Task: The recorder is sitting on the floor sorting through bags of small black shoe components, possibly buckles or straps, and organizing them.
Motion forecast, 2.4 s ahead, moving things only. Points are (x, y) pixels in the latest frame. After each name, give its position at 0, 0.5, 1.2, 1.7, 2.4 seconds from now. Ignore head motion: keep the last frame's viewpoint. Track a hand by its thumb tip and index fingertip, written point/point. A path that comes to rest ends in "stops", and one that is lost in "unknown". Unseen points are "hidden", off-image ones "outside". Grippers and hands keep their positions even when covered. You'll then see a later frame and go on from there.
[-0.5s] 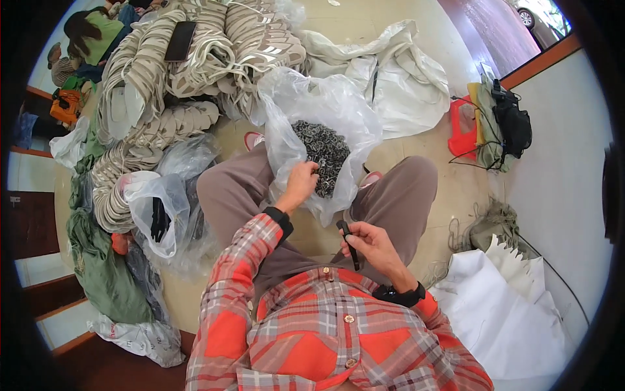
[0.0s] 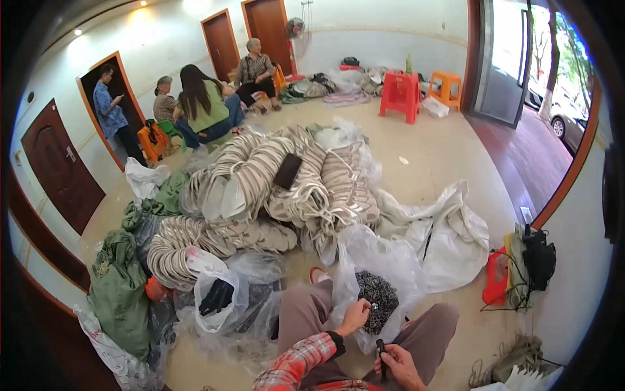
short black strap: (382, 359) (374, 342) (380, 338) (368, 352) (365, 356)
small metal buckle: (373, 306) (352, 306) (353, 315) (349, 335) (350, 348)
left hand: (369, 309)/(370, 306) (347, 308)/(350, 303) (350, 319)/(354, 306) (347, 338)/(350, 327) (347, 347)/(353, 339)
right hand: (383, 355)/(382, 352) (375, 345)/(371, 337) (378, 334)/(375, 325) (368, 349)/(362, 343) (366, 354)/(360, 350)

